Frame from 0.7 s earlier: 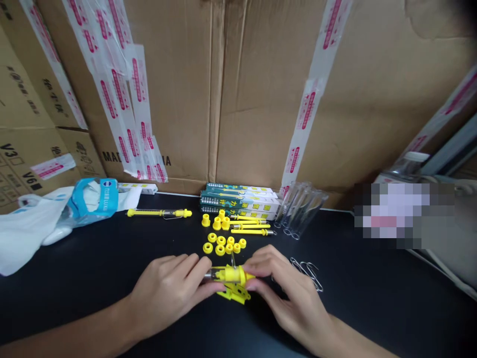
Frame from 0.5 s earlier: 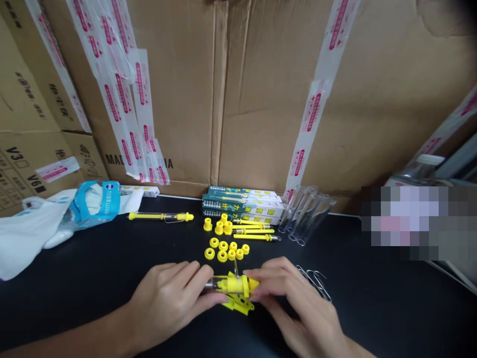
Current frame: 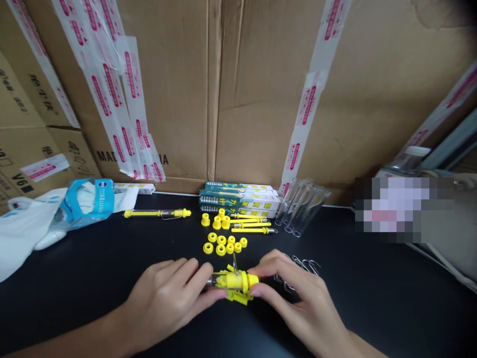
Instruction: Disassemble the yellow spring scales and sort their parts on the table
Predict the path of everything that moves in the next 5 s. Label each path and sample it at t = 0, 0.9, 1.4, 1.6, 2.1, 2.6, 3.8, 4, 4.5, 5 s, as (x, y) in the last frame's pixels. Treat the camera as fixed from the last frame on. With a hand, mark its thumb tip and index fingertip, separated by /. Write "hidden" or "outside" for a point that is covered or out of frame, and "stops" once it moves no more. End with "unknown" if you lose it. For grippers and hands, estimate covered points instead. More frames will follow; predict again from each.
yellow round adjusting nut: (252, 281) (248, 277) (251, 283) (251, 282) (252, 258) (249, 259) (247, 248) stops
right hand: (252, 287)/(254, 286) (253, 295)/(250, 287) (249, 297)/(247, 280) (255, 287)/(255, 283) (256, 259)/(249, 256) (255, 264)/(251, 271) (258, 257)/(252, 248) (256, 258)/(250, 256) (244, 295)/(238, 275) (250, 286)/(235, 270)

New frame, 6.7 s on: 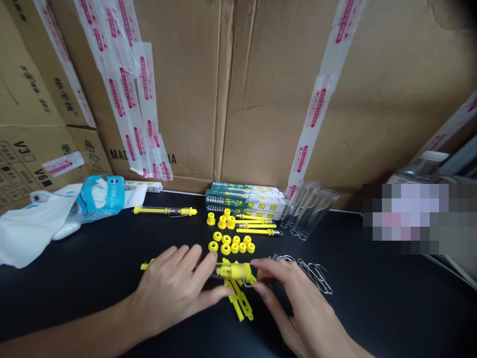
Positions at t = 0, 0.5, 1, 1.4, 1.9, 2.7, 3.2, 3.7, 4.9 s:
spring scale body with clear tube: (219, 270) (213, 278) (214, 284) (214, 284) (211, 283) (213, 283) (211, 280) (212, 280) (221, 268)
metal wire loop handle: (250, 283) (246, 263) (253, 288) (261, 292) (262, 288) (265, 293) (262, 286) (261, 284) (290, 269)
yellow flanged end plug: (241, 271) (245, 283) (249, 288) (252, 285) (249, 285) (250, 283) (248, 279) (250, 279) (243, 267)
left hand: (229, 282)/(210, 259) (213, 274)/(222, 270) (214, 285)/(223, 284) (226, 283)/(226, 274) (237, 293)/(217, 274) (237, 290)/(216, 276) (236, 289)/(213, 276) (237, 288)/(214, 275) (229, 279)/(205, 277)
right hand: (261, 286)/(252, 266) (247, 296)/(243, 260) (254, 302)/(242, 266) (256, 289)/(253, 282) (253, 299)/(250, 281) (252, 286)/(272, 296) (248, 282)/(258, 290) (247, 284)/(262, 302) (270, 277)/(296, 283)

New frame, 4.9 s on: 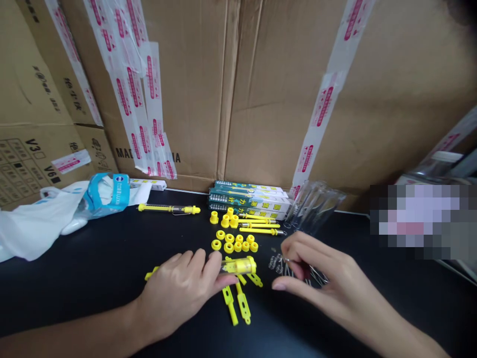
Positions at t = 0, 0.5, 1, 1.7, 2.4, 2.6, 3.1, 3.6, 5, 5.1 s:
spring scale body with clear tube: (225, 266) (227, 289) (228, 307) (219, 339) (221, 309) (221, 307) (220, 299) stops
metal wire loop handle: (294, 268) (303, 283) stops
yellow flanged end plug: (247, 266) (258, 299) (260, 327) (255, 331) (250, 336) (251, 330) (250, 318) (252, 319) (252, 326) (252, 325)
flat yellow slotted plate: (230, 305) (230, 305) (230, 305) (230, 305) (236, 288) stops
flat yellow slotted plate: (243, 304) (243, 304) (243, 304) (243, 304) (244, 294) (245, 291) (245, 285) stops
left hand: (233, 277)/(208, 274) (248, 322)/(220, 273) (242, 315)/(219, 294) (233, 307)/(223, 305) (230, 288)/(230, 270) (229, 289)/(234, 263) (224, 287)/(228, 261) (227, 286)/(221, 269) (231, 289)/(226, 270) (232, 289)/(226, 270)
right hand: (274, 276)/(301, 283) (317, 260)/(321, 275) (308, 299)/(301, 276) (297, 269)/(283, 248) (244, 314)/(245, 268) (245, 308)/(244, 274) (250, 306)/(245, 276) (251, 296)/(245, 276) (250, 291)/(241, 274) (249, 291)/(240, 273)

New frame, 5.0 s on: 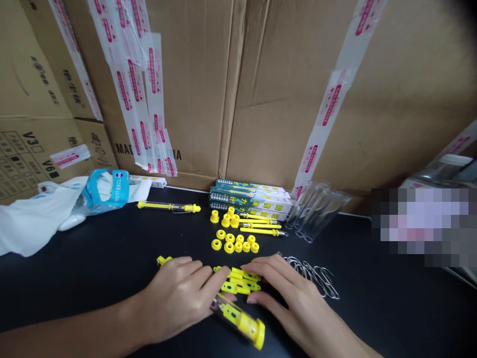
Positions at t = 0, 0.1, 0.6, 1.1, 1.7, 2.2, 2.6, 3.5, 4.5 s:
spring scale body with clear tube: (221, 305) (221, 304) (220, 306) (227, 276) (226, 264) (228, 268) (226, 262) (226, 264) (226, 266)
yellow flanged end plug: (253, 330) (253, 328) (252, 328) (263, 283) (271, 266) (281, 268) (290, 262) (301, 247) (300, 251)
small metal coil spring: hidden hidden hidden hidden hidden (266, 266) (271, 258) (281, 255) hidden
left hand: (232, 291)/(227, 271) (232, 291)/(227, 271) (231, 288)/(223, 270) (216, 270)/(223, 259) (216, 266)/(220, 257) (216, 267)/(220, 260) (217, 261)/(219, 254) (216, 265)/(218, 260) (215, 265)/(219, 261)
right hand: (251, 292)/(241, 275) (249, 292)/(241, 274) (256, 298)/(246, 279) (260, 294)/(252, 273) (264, 278)/(259, 260) (266, 269)/(259, 267) (277, 262)/(269, 257) (308, 261)/(283, 257) (293, 262)/(282, 260)

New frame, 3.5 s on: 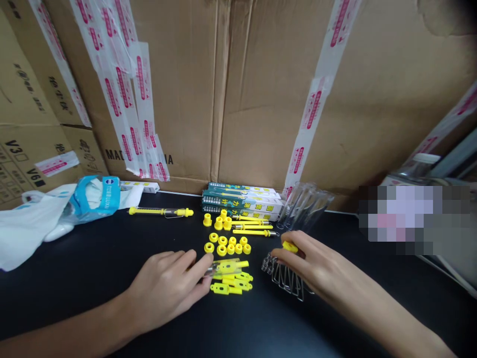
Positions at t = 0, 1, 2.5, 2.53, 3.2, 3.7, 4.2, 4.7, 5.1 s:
spring scale body with clear tube: (217, 267) (217, 269) (211, 307) (213, 316) (265, 346) (259, 344) (261, 342) (261, 241) (269, 247)
yellow flanged end plug: (290, 247) (289, 251) (286, 247) (286, 246) (274, 243) (273, 242) (278, 242) (299, 252) (299, 250)
left hand: (207, 269)/(210, 264) (206, 269)/(210, 265) (221, 293)/(202, 299) (224, 298)/(204, 305) (258, 321)/(256, 319) (258, 323)/(260, 329) (254, 319)/(259, 325) (259, 251)/(257, 254) (255, 259)/(261, 262)
right hand: (297, 260)/(274, 257) (283, 262)/(272, 261) (276, 259)/(268, 259) (276, 258)/(268, 258) (265, 249)/(261, 255) (265, 249)/(260, 254) (270, 244)/(264, 247) (284, 249)/(274, 252) (278, 269)/(270, 268)

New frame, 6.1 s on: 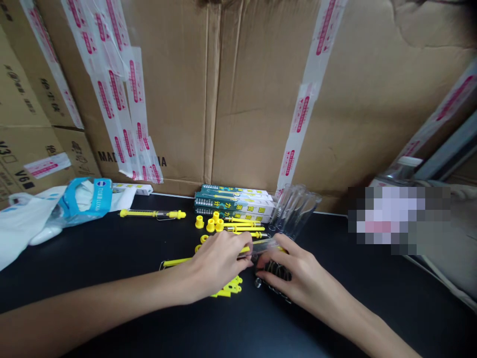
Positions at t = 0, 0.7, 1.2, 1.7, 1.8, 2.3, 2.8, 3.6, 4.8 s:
spring scale body with clear tube: (256, 248) (255, 246) (256, 248) (253, 239) (253, 239) (254, 238) (252, 228) (253, 230) (270, 262)
yellow flanged end plug: (281, 250) (279, 251) (280, 252) (273, 251) (273, 251) (284, 242) (279, 246) (293, 249) (300, 253)
left hand: (247, 261)/(248, 256) (240, 257)/(247, 256) (237, 260)/(247, 257) (241, 252)/(245, 248) (241, 252)/(245, 249) (236, 247)/(245, 246) (243, 236)/(244, 234) (240, 237)/(244, 241) (253, 281)/(255, 270)
right hand: (262, 270)/(260, 270) (259, 269)/(251, 262) (260, 269)/(248, 261) (251, 271)/(245, 266) (250, 271)/(244, 265) (268, 261)/(261, 262) (266, 267)/(258, 268) (266, 252)/(263, 252) (279, 247)/(271, 248)

